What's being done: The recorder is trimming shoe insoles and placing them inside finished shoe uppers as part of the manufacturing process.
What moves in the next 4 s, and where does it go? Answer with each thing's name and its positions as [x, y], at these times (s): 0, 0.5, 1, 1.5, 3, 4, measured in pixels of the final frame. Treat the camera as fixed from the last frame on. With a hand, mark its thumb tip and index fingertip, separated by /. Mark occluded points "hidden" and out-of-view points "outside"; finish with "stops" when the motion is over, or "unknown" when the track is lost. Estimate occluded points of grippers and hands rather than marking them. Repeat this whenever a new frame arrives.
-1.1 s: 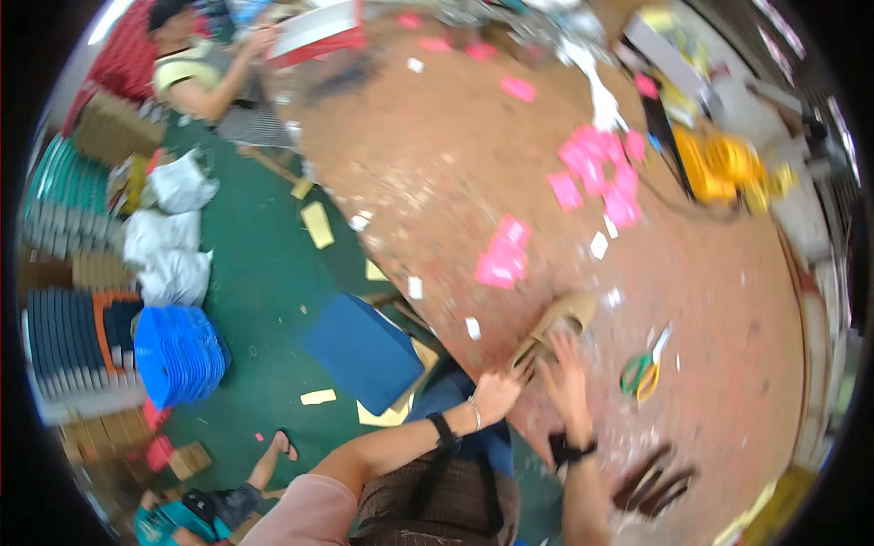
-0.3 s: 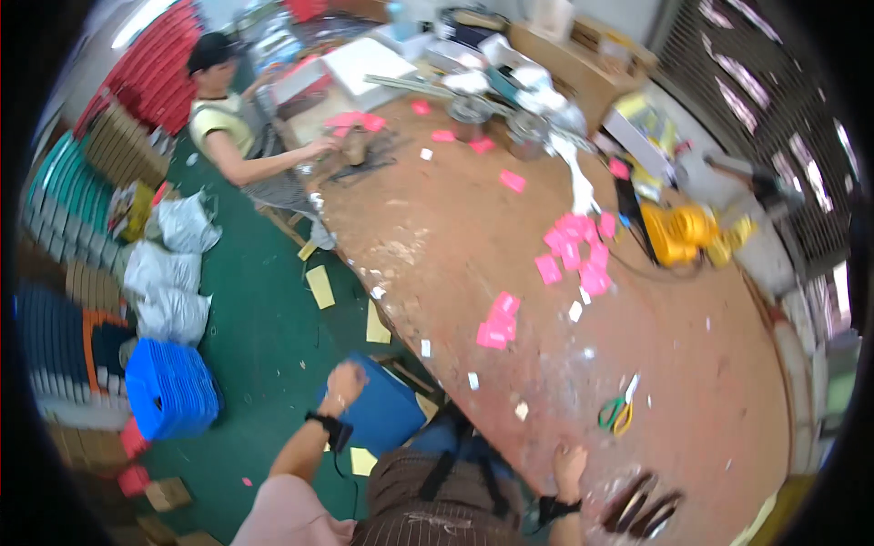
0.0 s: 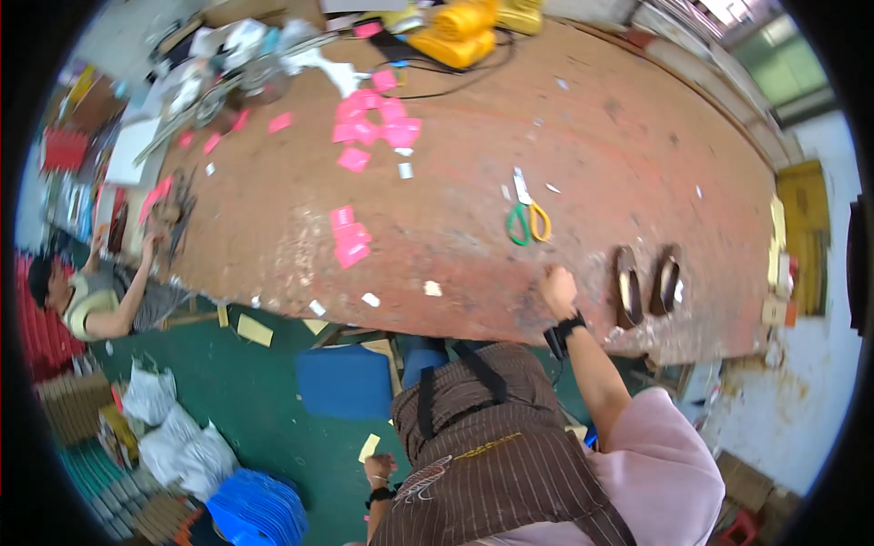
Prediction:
green and yellow scissors: [526, 212] [530, 216] [502, 169] [467, 125] stops
glossy brown loafer: [627, 287] [627, 287] [627, 287] [627, 287] [587, 267] [529, 285]
glossy brown loafer: [665, 280] [665, 280] [665, 280] [665, 280] [665, 280] [551, 273]
left hand: [381, 450]/[389, 453] [398, 422]/[405, 426] [448, 459]/[451, 458] [406, 421]/[403, 421] [390, 390]/[389, 386] [422, 415]/[422, 413]
right hand: [547, 274]/[548, 276] [527, 240]/[543, 225] [499, 177]/[505, 182] [583, 280]/[584, 278] [581, 300]/[583, 301] [573, 288]/[560, 284]

